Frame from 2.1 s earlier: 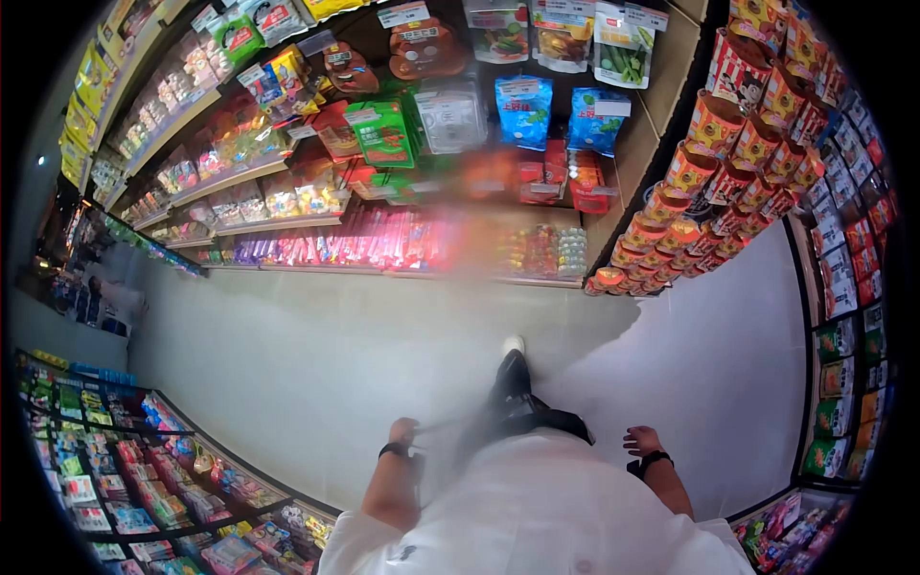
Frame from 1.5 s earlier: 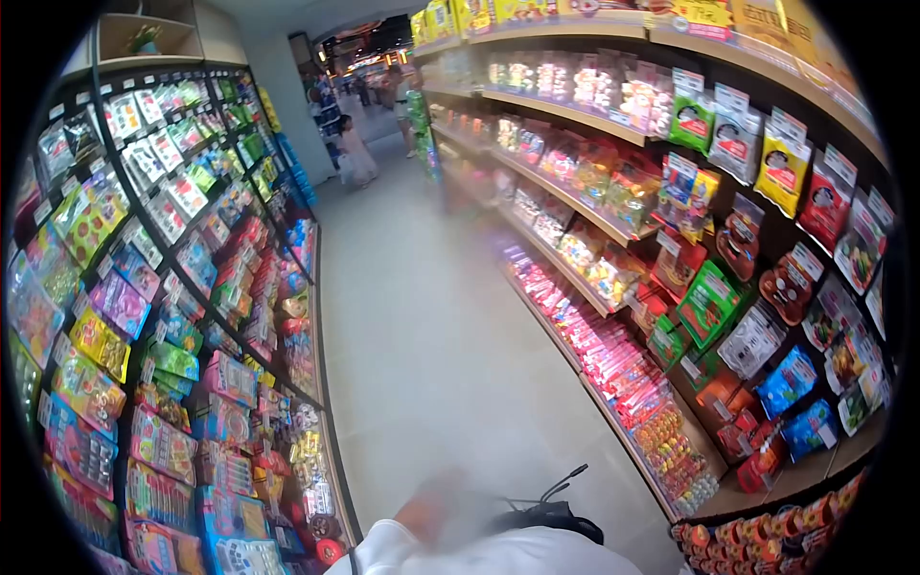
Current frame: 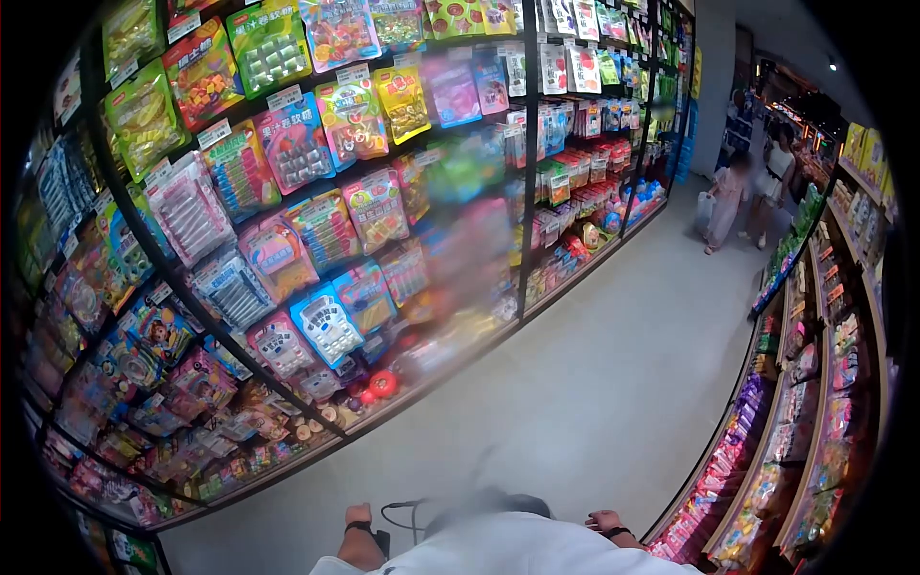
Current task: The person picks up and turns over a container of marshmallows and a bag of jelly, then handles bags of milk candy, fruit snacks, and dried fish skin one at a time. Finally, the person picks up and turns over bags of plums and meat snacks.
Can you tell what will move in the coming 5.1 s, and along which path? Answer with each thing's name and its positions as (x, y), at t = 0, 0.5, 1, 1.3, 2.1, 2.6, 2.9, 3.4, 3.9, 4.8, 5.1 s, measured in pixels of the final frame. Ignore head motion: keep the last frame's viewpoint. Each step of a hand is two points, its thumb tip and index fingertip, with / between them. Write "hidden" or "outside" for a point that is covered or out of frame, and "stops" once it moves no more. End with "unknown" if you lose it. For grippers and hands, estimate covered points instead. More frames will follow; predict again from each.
left hand: (367, 504)/(366, 512) (388, 515)/(395, 521) (394, 574)/outside outside outside outside outside outside outside unknown
right hand: (590, 515)/(589, 516) (599, 517)/(598, 518) (624, 502)/(625, 500) (577, 494)/(576, 495) (414, 556)/(419, 553) (393, 558)/(401, 553) (335, 533)/(342, 530) (245, 529)/(250, 528) (227, 562)/(233, 562) outside unknown

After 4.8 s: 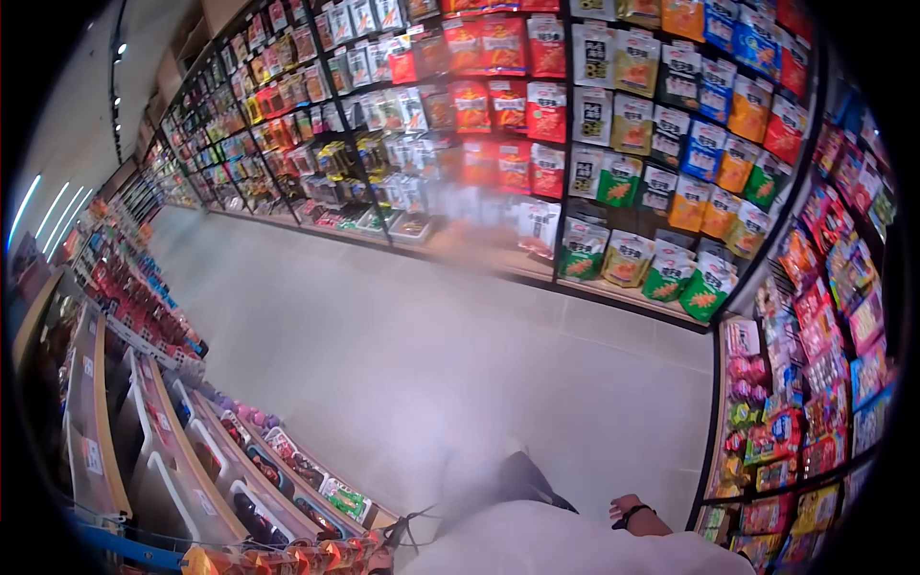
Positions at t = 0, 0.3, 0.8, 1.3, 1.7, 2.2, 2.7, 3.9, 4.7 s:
left hand: (393, 545)/(389, 550) (378, 494)/(379, 499) (381, 476)/(383, 483) (322, 362)/(324, 370) (313, 293)/(315, 297) (288, 254)/(285, 262) (276, 227)/(274, 233) (236, 206)/(235, 211) (236, 244)/(237, 246)
right hand: (610, 501)/(609, 506) (583, 397)/(582, 400) (569, 359)/(570, 364) (493, 295)/(495, 301) (471, 281)/(474, 287) (417, 229)/(419, 235) (366, 204)/(367, 208) (323, 197)/(323, 197) (303, 191)/(303, 193)

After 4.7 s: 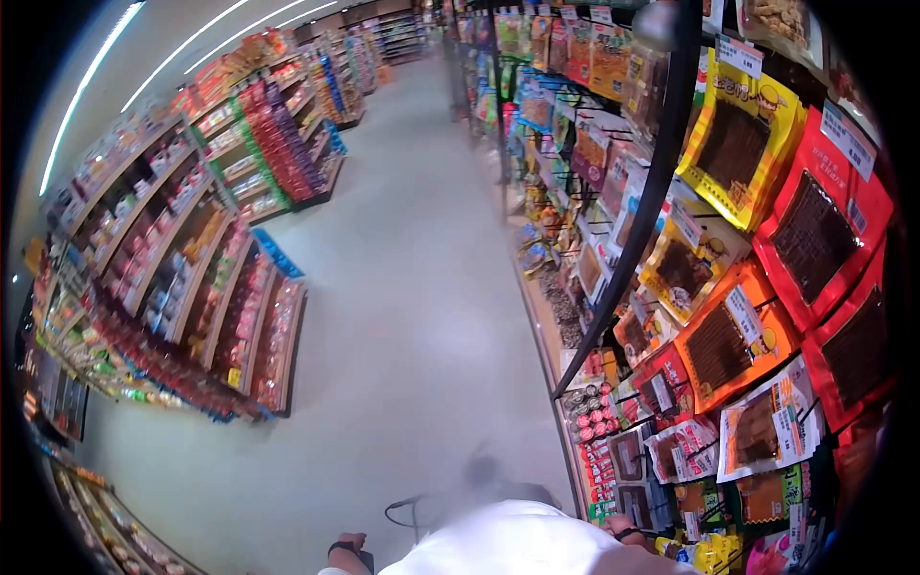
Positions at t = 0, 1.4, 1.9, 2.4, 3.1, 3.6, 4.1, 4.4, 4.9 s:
left hand: (365, 535)/(363, 544) (369, 311)/(366, 317) (398, 257)/(396, 261) (441, 203)/(441, 207) (467, 205)/(464, 207) unknown
right hand: (603, 518)/(599, 521) (532, 277)/(530, 282) (542, 293)/(540, 300) (507, 282)/(507, 289) (463, 323)/(464, 330) unknown

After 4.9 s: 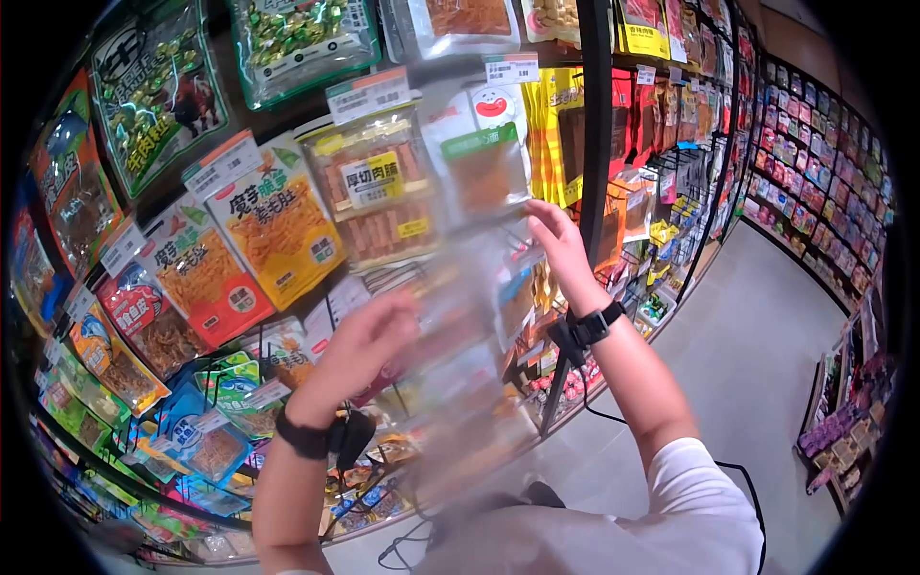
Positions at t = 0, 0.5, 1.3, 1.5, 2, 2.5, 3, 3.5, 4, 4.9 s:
white and green pouch of spicy sticks: (479, 152) (479, 146) (480, 153) (480, 155) (477, 155) (484, 156) (501, 145) stops
clear pack of thick-cut pork jerky with yellow label: (374, 187) (374, 187) (374, 187) (374, 187) (374, 187) (374, 187) (374, 187) (375, 189) (380, 192) (390, 197)
left hand: (414, 324)/(420, 311) (472, 188)/(430, 168) (497, 188)/(479, 184) (494, 191)/(478, 184) (486, 204)/(470, 202) (488, 215)/(461, 196) (451, 230)/(414, 201) (351, 219)/(315, 198) (367, 230)/(358, 217) (362, 266)/(344, 247)
right hand: (532, 221)/(528, 204) (524, 177)/(541, 156) (523, 195)/(527, 171) (526, 198)/(525, 182) (531, 198)/(528, 192) (536, 193)/(535, 175) (543, 212)/(566, 177) (439, 212)/(440, 177) (430, 199)/(430, 186) (442, 224)/(445, 188)

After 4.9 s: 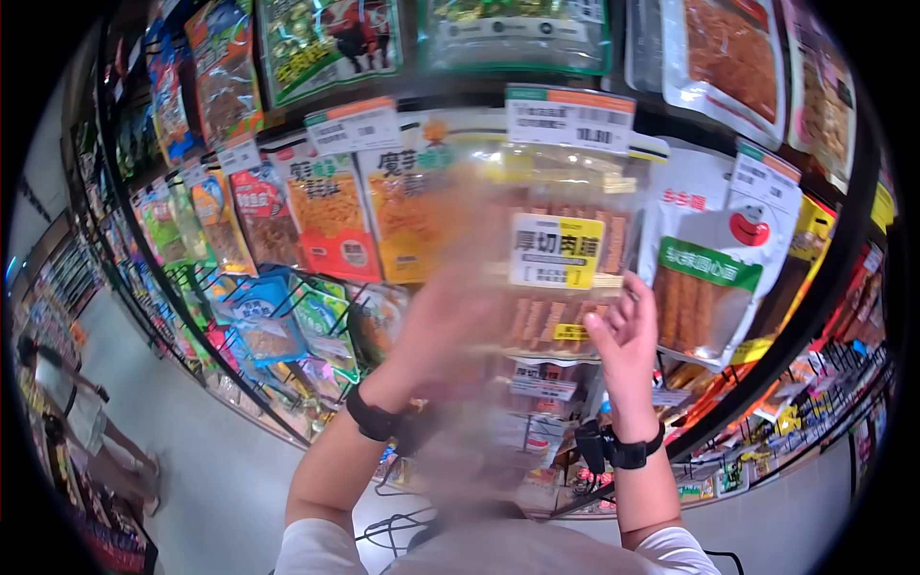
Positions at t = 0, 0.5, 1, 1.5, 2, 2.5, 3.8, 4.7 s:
yellow and white konjac snack bag: (414, 201) (421, 203) (438, 201) (422, 212) (411, 217) (395, 227) (377, 220) (377, 220)
red and white konjac snack bag: (328, 208) (328, 208) (328, 208) (328, 208) (328, 208) (328, 208) (319, 208) (284, 224)
left hand: (480, 308)/(476, 272) (369, 257)/(370, 223) (364, 226)/(368, 206) (366, 233)/(365, 200) (359, 245)/(364, 216) (348, 267)/(357, 237) (296, 237)/(293, 209) (262, 254)/(269, 239)
right hand: (590, 318)/(621, 276) (393, 299)/(419, 241) (449, 216)/(492, 190) (442, 223)/(457, 211) (423, 248)/(422, 230) (418, 268)/(421, 244) (332, 240)/(358, 220) (321, 265)/(328, 254)

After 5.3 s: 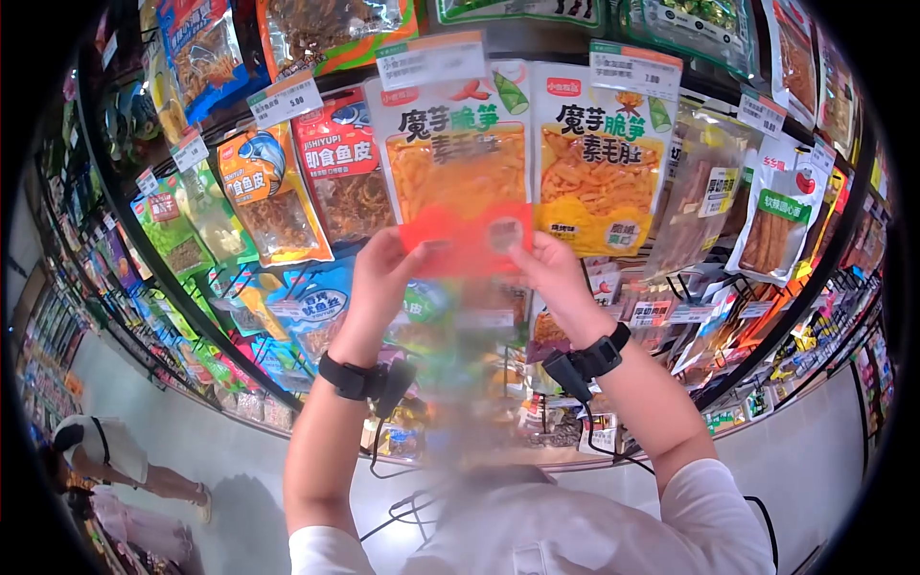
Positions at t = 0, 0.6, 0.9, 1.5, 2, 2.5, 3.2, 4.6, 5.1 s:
red bag of dried fish skin: (342, 170) (342, 170) (342, 170) (365, 164) (363, 167) (360, 172) (345, 180) (326, 186) (293, 177)
left hand: (423, 248)/(419, 232) (397, 277)/(383, 257) (339, 265)/(325, 247) (312, 242)/(312, 210) (309, 240)/(312, 207) (301, 236)/(308, 218) (297, 248)/(298, 236) (281, 285)/(281, 265) (253, 280)/(256, 262)
right hand: (511, 248)/(502, 240) (541, 271)/(523, 253) (463, 303)/(454, 242) (374, 224)/(421, 181) (381, 215)/(387, 209) (383, 215)/(384, 209) (382, 233)/(386, 236) (380, 279)/(402, 254) (293, 291)/(288, 268)

